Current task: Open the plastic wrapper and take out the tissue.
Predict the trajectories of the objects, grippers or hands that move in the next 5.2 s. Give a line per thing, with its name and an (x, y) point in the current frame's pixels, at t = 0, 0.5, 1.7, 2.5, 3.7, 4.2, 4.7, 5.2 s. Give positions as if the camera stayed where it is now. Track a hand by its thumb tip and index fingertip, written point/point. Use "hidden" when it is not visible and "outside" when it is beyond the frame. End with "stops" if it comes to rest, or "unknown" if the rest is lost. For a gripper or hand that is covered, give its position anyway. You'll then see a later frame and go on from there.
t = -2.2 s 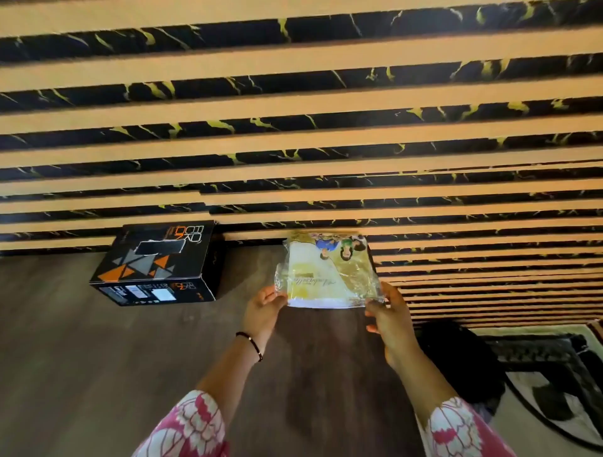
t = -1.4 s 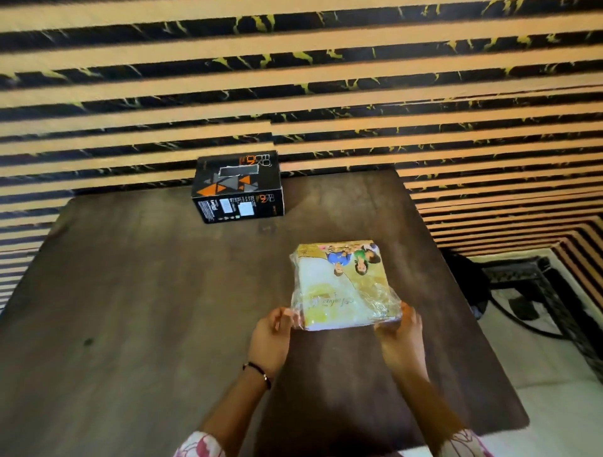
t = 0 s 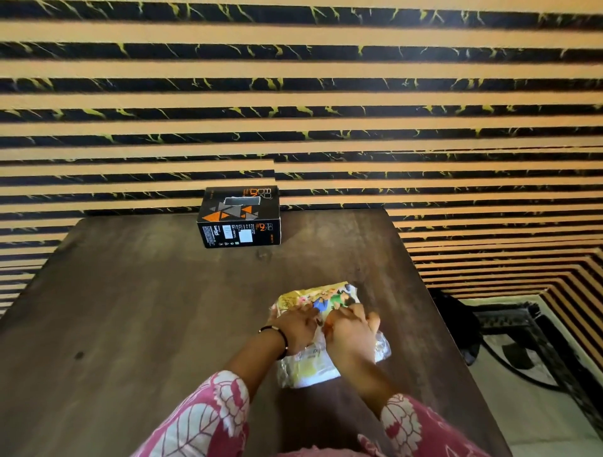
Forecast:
clear and yellow printed plastic wrapper: (325, 335) (330, 339) (314, 324) (315, 316) (307, 307) stops
stack of white tissues with orange border: (323, 336) (328, 339) (313, 321) (308, 307) (305, 298) stops
left hand: (314, 315)/(319, 304) (327, 326)/(331, 304) (305, 306)/(313, 280) (317, 318)/(314, 288) (320, 332)/(317, 326) (326, 327)/(311, 327) (330, 314)/(307, 330) (327, 310)/(313, 329)
right hand: (336, 324)/(327, 322) (346, 321)/(339, 322) (344, 347)/(340, 351) (344, 362)/(337, 368) (341, 345)/(339, 319) (342, 354)/(346, 343) (355, 343)/(352, 333) (336, 352)/(320, 333)

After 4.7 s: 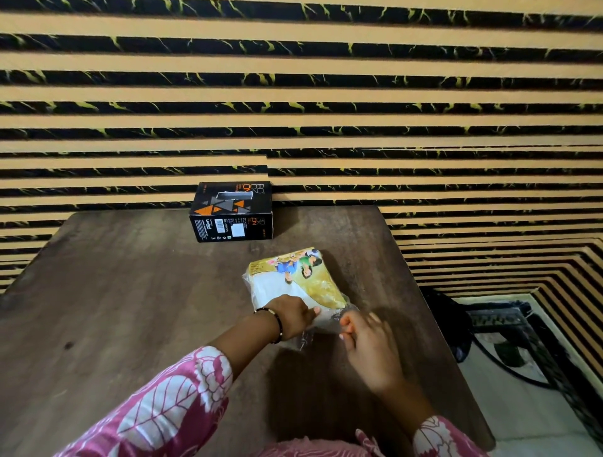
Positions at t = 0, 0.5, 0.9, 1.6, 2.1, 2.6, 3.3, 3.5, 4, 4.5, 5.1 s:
clear and yellow printed plastic wrapper: (296, 292) (295, 293) (299, 294) (300, 293) (304, 296) (305, 294) (312, 317) (313, 319) (317, 326) (319, 323) (322, 322)
stack of white tissues with orange border: (294, 285) (294, 287) (295, 288) (295, 287) (295, 291) (296, 289) (305, 305) (307, 307) (305, 320) (304, 319) (322, 324)
left hand: (319, 304)/(297, 321) (316, 300)/(302, 319) (314, 300)/(301, 318) (311, 310)/(305, 321) (304, 288)/(307, 298) (319, 294)/(319, 298) (295, 290)/(285, 274) (287, 299)/(279, 276) (277, 306)/(262, 296) (265, 313)/(262, 316) (279, 310)/(262, 284)
right hand: (342, 332)/(340, 322) (324, 341)/(308, 322) (316, 333)/(319, 332) (310, 331)/(313, 334) (321, 355)/(329, 373) (324, 336)/(319, 336) (349, 328)/(348, 335) (340, 346)/(336, 336) (331, 333)/(330, 330) (309, 324)/(306, 315) (334, 336)/(329, 318)

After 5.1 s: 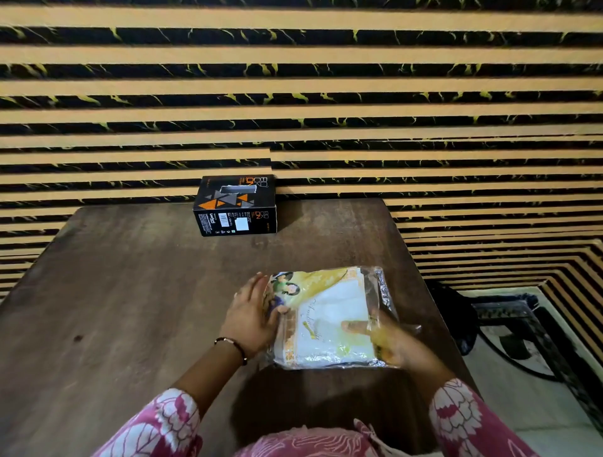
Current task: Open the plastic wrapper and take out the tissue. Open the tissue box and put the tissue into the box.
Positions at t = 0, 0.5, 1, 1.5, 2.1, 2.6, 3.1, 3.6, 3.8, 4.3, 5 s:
clear and yellow printed plastic wrapper: (326, 317) (313, 321) (324, 315) (286, 305) (254, 308) (234, 323) (216, 324) (116, 327) (108, 328) (100, 333) (63, 335)
stack of white tissues with orange border: (326, 318) (321, 320) (336, 318) (371, 304) (396, 304) (378, 306) stops
left hand: (283, 304)/(266, 278) (304, 336)/(285, 296) (277, 290)/(274, 307) (231, 296)/(203, 279) (281, 332)/(268, 301) (274, 334)/(253, 310) (220, 360)/(206, 324) (73, 358)/(72, 324) (53, 361)/(57, 325) (86, 320)/(88, 299) (210, 225)/(190, 204)
right hand: (339, 330)/(334, 312) (334, 326)/(335, 298) (355, 326)/(347, 321) (382, 317)/(373, 310) (394, 317)/(386, 314) (342, 359)/(336, 367) (247, 367)/(244, 335) (115, 359)/(112, 330) (104, 357)/(97, 331) (161, 317)/(140, 300) (261, 216)/(277, 201)

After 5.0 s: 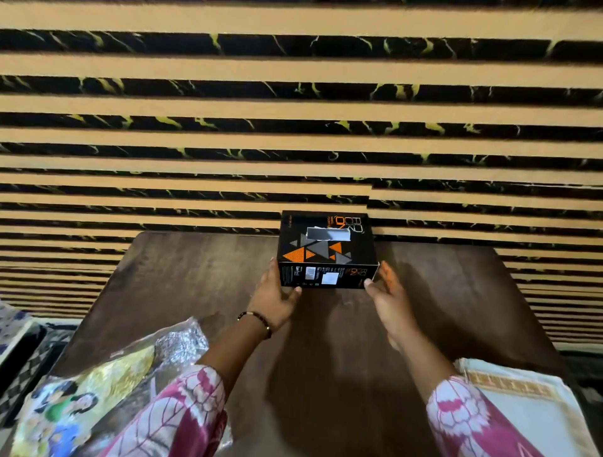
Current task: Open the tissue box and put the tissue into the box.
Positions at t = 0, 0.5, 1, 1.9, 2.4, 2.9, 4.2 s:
black cardboard box with orange and grey triangles: (327, 248) (323, 263) (321, 283) (335, 411) (333, 406) (333, 409) (336, 422)
left hand: (300, 287)/(274, 254) (291, 296)/(265, 249) (285, 314)/(275, 277) (352, 400)/(330, 339) (356, 399)/(333, 339) (354, 403)/(331, 339) outside/(376, 363)
right hand: (363, 280)/(380, 258) (368, 319)/(373, 297) (365, 325)/(372, 302) (438, 453)/(431, 429) (411, 428)/(409, 410) (414, 428)/(421, 372) outside

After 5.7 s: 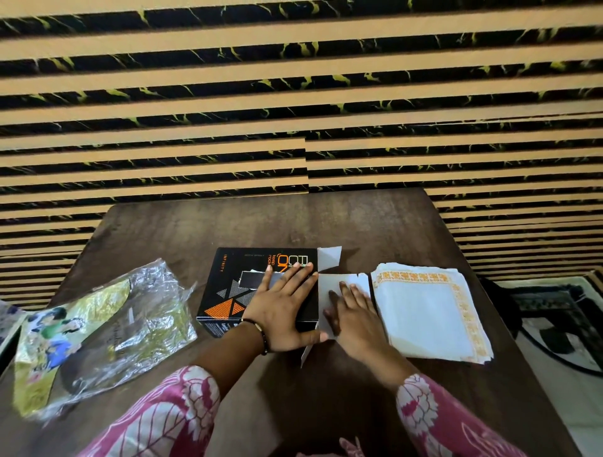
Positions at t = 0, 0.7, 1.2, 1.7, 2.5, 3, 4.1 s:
stack of white tissues with orange border: (430, 312) (430, 312) (424, 312) (427, 309) (450, 289) (436, 280) (413, 260)
left hand: (327, 332)/(317, 267) (327, 321)/(317, 269) (402, 324)/(388, 306) (415, 318)/(382, 312) (440, 288)/(428, 271) (431, 288)/(416, 269) (333, 247)/(312, 224)
right hand: (327, 305)/(332, 284) (350, 327)/(345, 312) (439, 330)/(468, 311) (442, 328)/(467, 293) (496, 316)/(504, 303) (453, 288)/(427, 280) (447, 290)/(414, 269)

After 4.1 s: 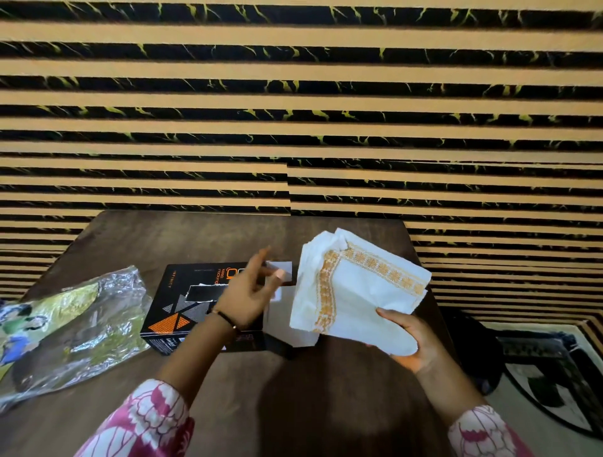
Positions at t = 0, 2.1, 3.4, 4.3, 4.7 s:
stack of white tissues with orange border: (360, 290) (324, 335) (314, 358) (308, 339) (299, 338)
black cardboard box with orange and grey triangles: (205, 305) (221, 328) stops
left hand: (285, 270)/(272, 245) (275, 329)/(260, 290) stops
right hand: (382, 323)/(365, 299) (341, 347)/(342, 323) (324, 370)/(314, 322) (316, 347)/(326, 318) (303, 341)/(305, 326)

